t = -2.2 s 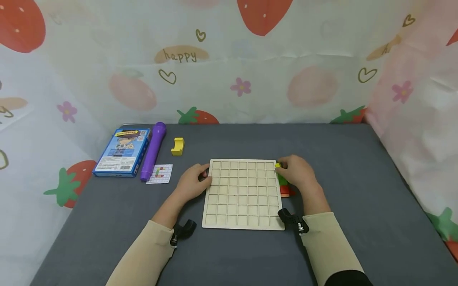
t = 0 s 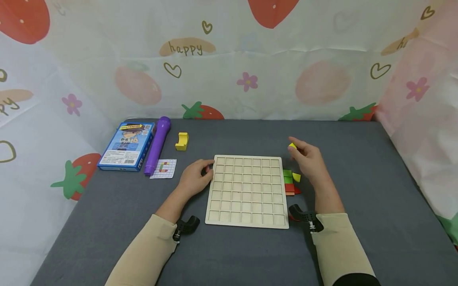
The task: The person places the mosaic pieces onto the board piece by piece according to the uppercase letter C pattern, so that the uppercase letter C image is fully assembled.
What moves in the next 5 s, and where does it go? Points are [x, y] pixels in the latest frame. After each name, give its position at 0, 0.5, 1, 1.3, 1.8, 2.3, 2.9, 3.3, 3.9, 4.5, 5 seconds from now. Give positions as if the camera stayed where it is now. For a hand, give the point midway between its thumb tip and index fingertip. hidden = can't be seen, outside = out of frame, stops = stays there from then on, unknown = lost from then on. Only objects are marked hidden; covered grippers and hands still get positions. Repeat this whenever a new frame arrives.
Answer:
yellow quarter-circle tile: [292, 146] [275, 152] [258, 165] [256, 169] stops
red square tile: [289, 188] [289, 188] [289, 188] [289, 188] [289, 188] [289, 188] [289, 188] [287, 188] [283, 188] [281, 168] [261, 161]
right hand: [282, 143] [265, 151] [251, 163] [250, 167] [252, 172] [258, 164] [283, 172] [282, 186] [278, 185] [276, 168] [256, 161]

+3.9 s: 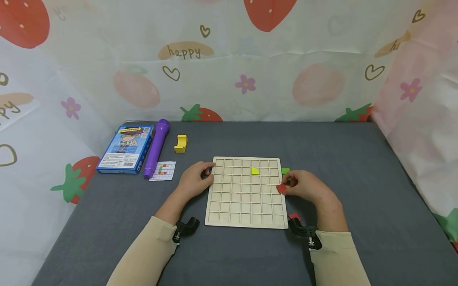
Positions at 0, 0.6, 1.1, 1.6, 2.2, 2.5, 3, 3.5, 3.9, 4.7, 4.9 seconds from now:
red square tile: [282, 188] [279, 168] [259, 162] [247, 174] stops
yellow quarter-circle tile: [294, 177] [294, 177] [294, 177] [294, 177] [294, 177] [294, 177] [295, 177] [295, 177] [295, 177] [296, 170] [288, 168]
right hand: [276, 186] [275, 169] [255, 162] [242, 172] [243, 173] [243, 172] [277, 163] [290, 171] [285, 173] [289, 169] [282, 166]

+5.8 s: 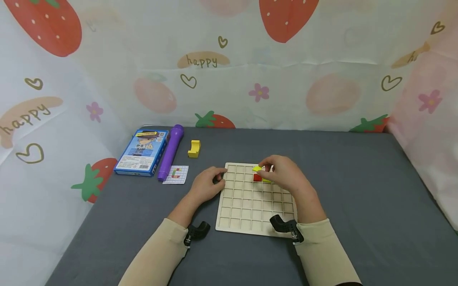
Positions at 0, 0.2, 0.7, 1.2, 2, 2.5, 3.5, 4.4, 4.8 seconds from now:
yellow quarter-circle tile: [257, 168] [250, 174] stops
green square tile: [298, 179] [298, 179] [298, 179] [298, 179] [298, 179] [298, 179] [297, 178] [296, 171] [289, 164]
right hand: [254, 169] [248, 173] [244, 178] [245, 177] [247, 180] [253, 173] [288, 171] [289, 169] [282, 164]

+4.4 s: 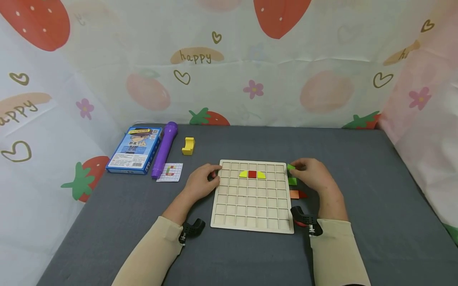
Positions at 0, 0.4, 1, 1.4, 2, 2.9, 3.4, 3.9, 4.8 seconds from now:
green square tile: [291, 168] [284, 161] [254, 168] [244, 180] [242, 185] [242, 181] stops
green square tile: [293, 181] [293, 181] [293, 181] [293, 181] [293, 181] hidden hidden [292, 181] [285, 168]
right hand: [284, 166] [277, 161] [250, 168] [240, 178] [239, 184] [248, 173] [267, 168] [283, 177] [279, 167]

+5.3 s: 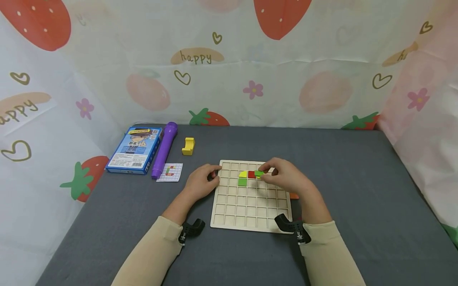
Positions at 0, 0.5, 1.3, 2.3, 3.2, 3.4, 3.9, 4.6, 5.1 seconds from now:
green square tile: [259, 173] [242, 188] stops
red quarter-circle tile: [302, 195] [302, 195] [302, 195] [302, 195] [302, 194] [302, 193] [306, 187] [311, 188] [305, 177]
right hand: [256, 173] [239, 186] [239, 191] [271, 169] [293, 191] [293, 191] [298, 184] [301, 185] [297, 177]

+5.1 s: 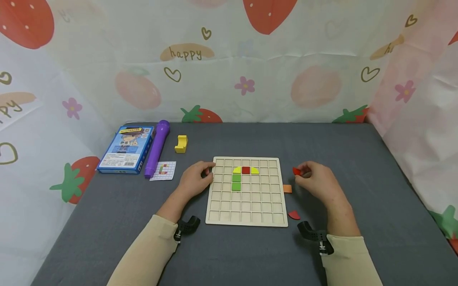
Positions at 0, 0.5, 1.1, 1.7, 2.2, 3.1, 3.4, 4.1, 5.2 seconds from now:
red quarter-circle tile: [297, 172] [271, 171] [238, 192] [235, 197] stops
orange square tile: [288, 188] [288, 188] [288, 188] [288, 188] [288, 188] hidden hidden [288, 186] [250, 195]
right hand: [290, 172] [266, 172] [236, 191] [233, 197] [234, 194] [259, 180] [271, 179] [281, 185] [245, 193]

